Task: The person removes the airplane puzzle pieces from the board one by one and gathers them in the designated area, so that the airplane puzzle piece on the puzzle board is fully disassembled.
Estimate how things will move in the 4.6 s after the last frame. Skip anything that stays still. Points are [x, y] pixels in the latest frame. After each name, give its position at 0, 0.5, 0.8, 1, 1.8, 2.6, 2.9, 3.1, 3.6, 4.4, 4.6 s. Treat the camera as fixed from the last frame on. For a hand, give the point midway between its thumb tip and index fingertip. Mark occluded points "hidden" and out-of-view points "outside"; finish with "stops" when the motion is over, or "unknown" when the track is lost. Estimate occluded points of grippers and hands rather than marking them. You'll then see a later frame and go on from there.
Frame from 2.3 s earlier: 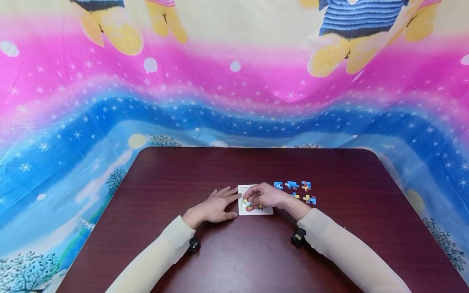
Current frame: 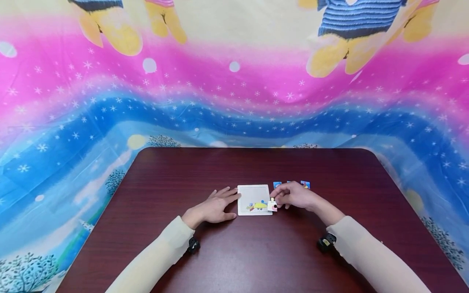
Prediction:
white and red puzzle piece: [273, 206] [280, 209] [282, 210] stops
right hand: [277, 199] [284, 203] [286, 204] [286, 204] [282, 203] [267, 202] [262, 202] [260, 203] stops

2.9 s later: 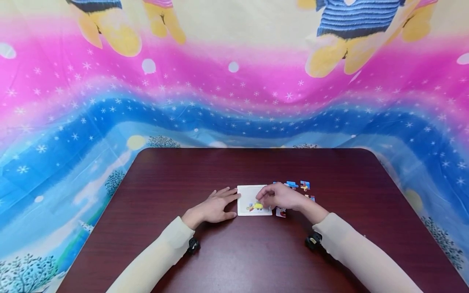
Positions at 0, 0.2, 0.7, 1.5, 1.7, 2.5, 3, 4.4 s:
yellow, white and red puzzle piece: [254, 207] [254, 207] [254, 207] [253, 207] [254, 208] [254, 208] [255, 207] [286, 206]
right hand: [262, 203] [260, 203] [257, 205] [257, 203] [257, 202] [256, 204] [256, 202] [289, 199]

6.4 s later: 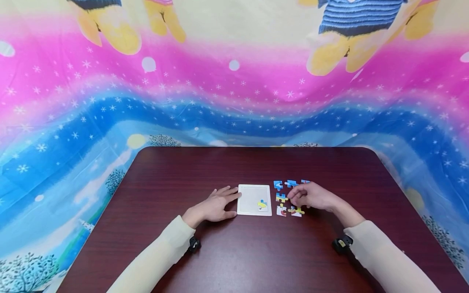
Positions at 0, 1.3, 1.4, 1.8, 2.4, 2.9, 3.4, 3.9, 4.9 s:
yellow, blue and white puzzle piece: [262, 205] [262, 205] [262, 205] [262, 206] [262, 207] [261, 209] [261, 209] [262, 208] [279, 207]
right hand: [293, 201] [266, 202] [266, 202] [264, 204] [264, 203] [264, 207] [262, 207] [262, 203] [279, 198]

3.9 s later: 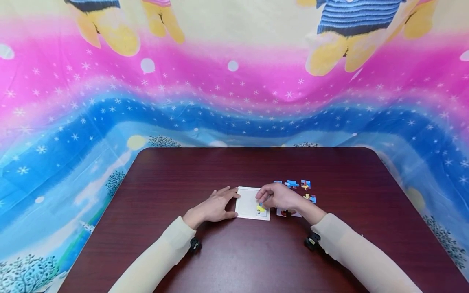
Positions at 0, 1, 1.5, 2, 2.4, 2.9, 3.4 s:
yellow, blue and white puzzle piece: [262, 208] [279, 207] [295, 206] [306, 207] [310, 210] stops
right hand: [262, 204] [279, 199] [297, 199] [308, 200] [312, 203] stops

